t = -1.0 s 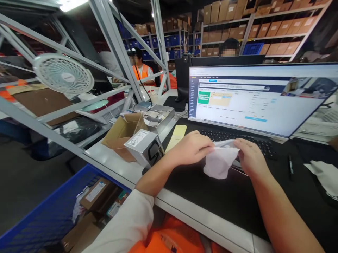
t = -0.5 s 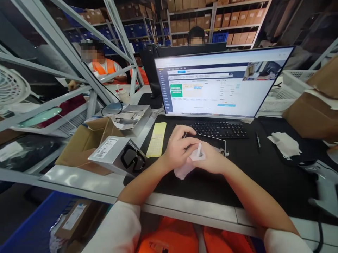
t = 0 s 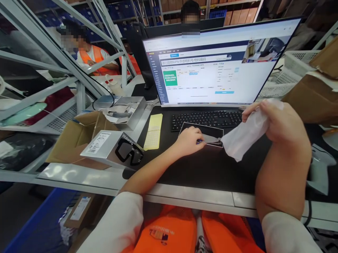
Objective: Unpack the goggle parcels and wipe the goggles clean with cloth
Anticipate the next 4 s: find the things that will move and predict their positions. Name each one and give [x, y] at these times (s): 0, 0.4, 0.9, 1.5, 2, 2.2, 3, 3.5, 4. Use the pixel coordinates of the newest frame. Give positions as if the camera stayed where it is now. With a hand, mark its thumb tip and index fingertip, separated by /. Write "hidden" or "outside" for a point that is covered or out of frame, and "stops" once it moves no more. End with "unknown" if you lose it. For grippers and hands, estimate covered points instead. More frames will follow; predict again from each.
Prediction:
white cloth: [246, 134] [221, 148] [208, 155] [239, 131] [209, 143] [193, 149] [186, 131] [184, 131] [185, 128]
goggles: [209, 141] [193, 128] [190, 136] [192, 141] [189, 140] [182, 134] [166, 122] [170, 122] [170, 122]
left hand: [204, 141]/[202, 142] [184, 120]/[184, 125] [174, 132]/[184, 137] [183, 143]/[199, 137] [192, 145]/[200, 120] [188, 140]/[199, 121] [165, 114]/[159, 94] [174, 118]/[173, 107] [171, 121]/[172, 112]
right hand: [254, 101]/[242, 116] [209, 124]/[202, 131] [203, 139]/[191, 138] [298, 103]/[264, 114] [217, 159]/[221, 159] [204, 178]/[193, 166] [202, 148]/[191, 140] [195, 139]/[186, 122] [192, 126]/[186, 127]

